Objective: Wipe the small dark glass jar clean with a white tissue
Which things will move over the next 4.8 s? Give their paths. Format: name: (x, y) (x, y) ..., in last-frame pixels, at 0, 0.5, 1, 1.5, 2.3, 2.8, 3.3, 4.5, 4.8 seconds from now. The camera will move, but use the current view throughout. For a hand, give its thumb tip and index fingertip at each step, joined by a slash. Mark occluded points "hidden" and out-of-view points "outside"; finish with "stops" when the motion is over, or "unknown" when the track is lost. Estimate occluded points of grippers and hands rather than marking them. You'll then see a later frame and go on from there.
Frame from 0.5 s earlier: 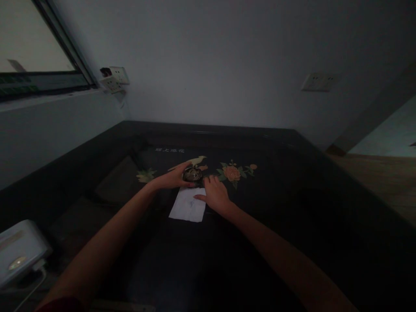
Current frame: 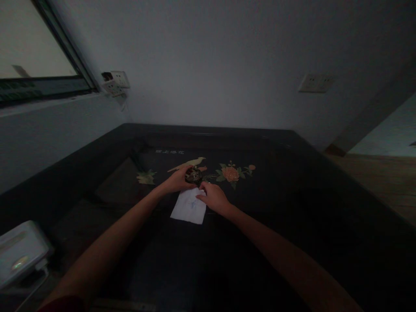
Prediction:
small dark glass jar: (193, 176) (217, 177) (225, 179) (226, 180) (226, 180) (224, 177) (230, 186) (222, 187) (225, 185)
white tissue: (190, 206) (227, 210) (230, 209) (234, 209) (235, 208) (236, 206) (245, 186) (235, 194) (232, 200)
left hand: (195, 186)/(195, 166) (221, 186)/(216, 167) (229, 189)/(225, 170) (230, 190)/(225, 167) (230, 191)/(228, 170) (229, 187)/(222, 168) (225, 183)/(228, 181) (216, 180)/(220, 178) (219, 183)/(220, 175)
right hand: (198, 196)/(199, 192) (230, 196)/(228, 196) (234, 194)/(233, 196) (235, 194)/(235, 195) (235, 195)/(237, 194) (236, 197)/(238, 195) (249, 181)/(244, 183) (237, 202)/(228, 187) (234, 205)/(222, 191)

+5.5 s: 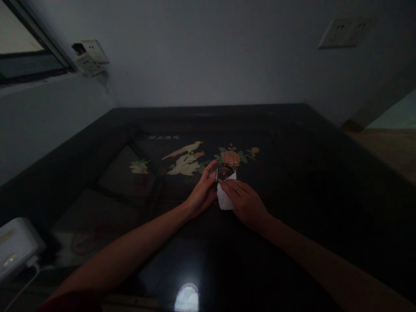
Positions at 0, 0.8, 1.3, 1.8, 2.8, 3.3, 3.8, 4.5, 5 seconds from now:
white tissue: (226, 192) (231, 187) (225, 193) (230, 192) (222, 193) (237, 188) (222, 195) (236, 183) (222, 193)
left hand: (217, 174)/(217, 162) (218, 172)/(223, 169) stops
right hand: (232, 198)/(218, 184) (230, 193)/(220, 181) (228, 201)/(214, 184) (228, 197)/(215, 186) (223, 202)/(210, 187) (229, 197)/(220, 182) (225, 206)/(211, 187) (230, 192)/(220, 181) (225, 201)/(211, 186)

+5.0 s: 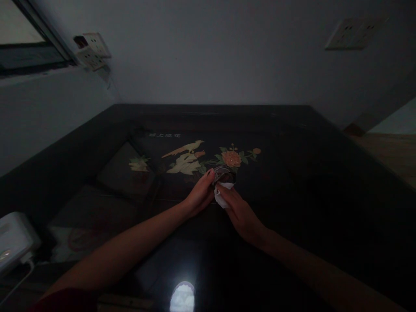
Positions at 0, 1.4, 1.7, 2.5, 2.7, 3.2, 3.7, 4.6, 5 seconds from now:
white tissue: (223, 194) (224, 193) (227, 190) (228, 190) (234, 185) (231, 190) (232, 189) (232, 185) (233, 184)
right hand: (226, 202)/(212, 186) (223, 197)/(213, 184) (225, 191)/(214, 178) (232, 194)/(214, 183) (233, 191)/(220, 182) (228, 197)/(220, 184) (229, 196)/(219, 184) (232, 193)/(220, 186) (232, 192)/(220, 186)

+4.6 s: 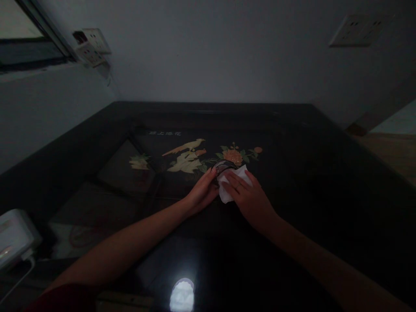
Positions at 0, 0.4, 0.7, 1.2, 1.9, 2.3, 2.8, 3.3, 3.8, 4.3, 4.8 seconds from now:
white tissue: (233, 184) (234, 182) (225, 188) (225, 188) (225, 188) (223, 189) (232, 183) (222, 189) (230, 185) (223, 188) (223, 188)
right hand: (234, 192)/(221, 184) (233, 191)/(221, 184) (230, 198)/(215, 181) (233, 195)/(214, 182) (232, 197)/(215, 182) (223, 200)/(213, 181) (235, 190)/(223, 181) (219, 204)/(214, 178) (235, 194)/(220, 183) (220, 202)/(214, 178) (225, 201)/(213, 181)

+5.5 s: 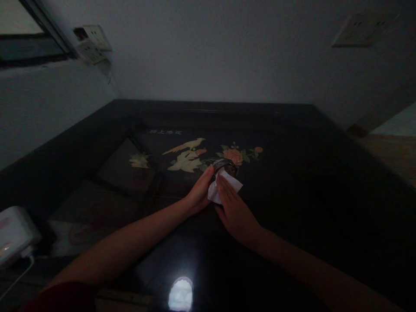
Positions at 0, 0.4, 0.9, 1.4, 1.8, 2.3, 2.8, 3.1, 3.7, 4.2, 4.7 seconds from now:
white tissue: (223, 187) (223, 187) (231, 183) (224, 187) (226, 188) (227, 188) (224, 188) (234, 184) (237, 182) (227, 186) (230, 185)
left hand: (214, 167)/(223, 166) (217, 168)/(221, 165) (216, 167)/(224, 166) (219, 168)/(222, 167) (218, 168)/(221, 166) (217, 168)/(223, 167) (218, 168)/(223, 167) (218, 169)/(227, 168) (222, 177)/(228, 174) (215, 165)/(230, 167) (215, 167)/(227, 166)
right hand: (219, 205)/(214, 178) (218, 204)/(214, 177) (232, 193)/(221, 180) (217, 200)/(215, 179) (225, 199)/(215, 181) (228, 199)/(214, 182) (224, 201)/(213, 181) (237, 188)/(224, 184) (235, 189)/(222, 182) (228, 195)/(215, 181) (229, 195)/(219, 182)

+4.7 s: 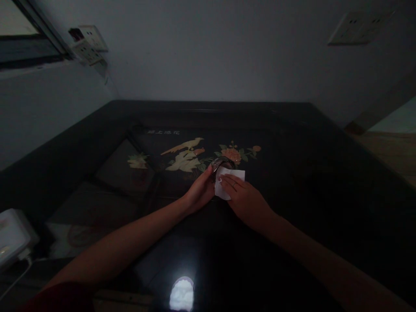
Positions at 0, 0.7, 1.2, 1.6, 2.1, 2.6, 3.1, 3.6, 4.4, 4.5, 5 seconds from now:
right hand: (228, 193)/(217, 181) (228, 197)/(215, 183) (229, 194)/(216, 179) (217, 204)/(212, 179) (233, 191)/(218, 180) (217, 205)/(212, 180) (221, 200)/(212, 180) (235, 188)/(222, 181) (224, 201)/(216, 182) (230, 197)/(218, 183) (236, 195)/(221, 185)

